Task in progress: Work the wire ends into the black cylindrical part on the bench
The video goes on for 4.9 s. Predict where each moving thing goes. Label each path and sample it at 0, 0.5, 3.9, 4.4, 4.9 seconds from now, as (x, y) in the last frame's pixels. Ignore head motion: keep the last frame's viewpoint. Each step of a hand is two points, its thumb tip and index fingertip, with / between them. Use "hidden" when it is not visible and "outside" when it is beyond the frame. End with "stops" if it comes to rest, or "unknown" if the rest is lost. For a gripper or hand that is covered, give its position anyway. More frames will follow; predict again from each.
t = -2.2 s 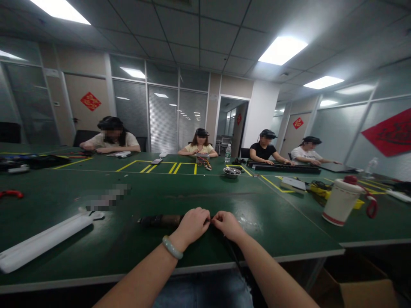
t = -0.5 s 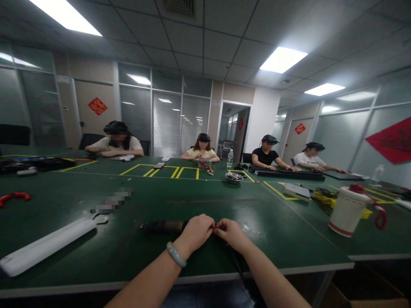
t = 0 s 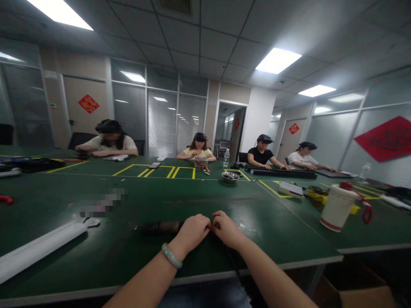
black cylindrical tool with cord: (172, 228) (173, 226) (293, 211) hidden hidden
right hand: (213, 228)/(213, 229) (211, 227)/(213, 228) (305, 221)/(309, 223) unknown

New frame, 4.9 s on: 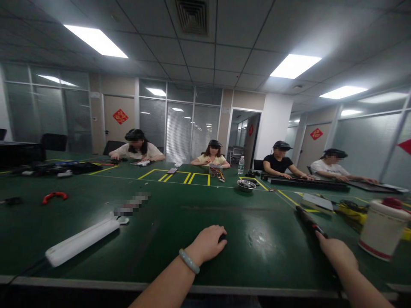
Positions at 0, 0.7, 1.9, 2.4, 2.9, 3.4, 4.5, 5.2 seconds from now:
black cylindrical tool with cord: hidden (223, 224) (192, 235) (193, 232) stops
left hand: (227, 243)/(228, 235) (227, 233)/(226, 216) (227, 241)/(227, 231) (227, 235)/(227, 229) (229, 235)/(228, 233) stops

